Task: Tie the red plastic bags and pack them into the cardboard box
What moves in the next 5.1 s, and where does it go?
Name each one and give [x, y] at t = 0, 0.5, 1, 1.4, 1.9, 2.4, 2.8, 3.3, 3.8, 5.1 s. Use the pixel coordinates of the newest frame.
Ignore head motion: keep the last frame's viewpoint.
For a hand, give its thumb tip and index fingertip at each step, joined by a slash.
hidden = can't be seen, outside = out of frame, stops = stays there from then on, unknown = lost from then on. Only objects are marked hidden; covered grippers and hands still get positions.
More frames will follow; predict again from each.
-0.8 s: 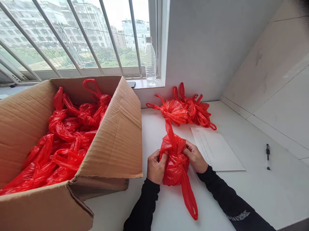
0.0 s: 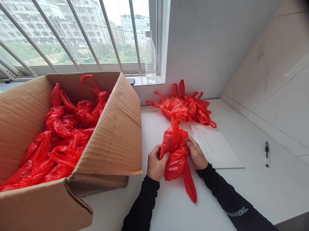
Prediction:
knotted red plastic bag: [175, 155] [174, 144] [171, 144] [172, 150] [173, 155] [174, 158] [173, 161] [171, 163] [176, 158] [174, 158]
left hand: [171, 151]/[170, 147] [174, 153]/[169, 141] [173, 155]/[169, 146] [165, 153]/[165, 140] [170, 152]/[165, 143] [171, 151]/[164, 143] [173, 151]/[171, 151] [170, 152]/[169, 149] [169, 151]/[171, 143] [170, 151]/[163, 144]
right hand: [185, 139]/[179, 135] [178, 145]/[177, 135] [181, 142]/[176, 140] [179, 146]/[178, 147] [177, 156]/[176, 155] [178, 147]/[175, 141] [175, 152]/[176, 147] [173, 152]/[171, 141] [180, 143]/[178, 140] [178, 145]/[170, 144]

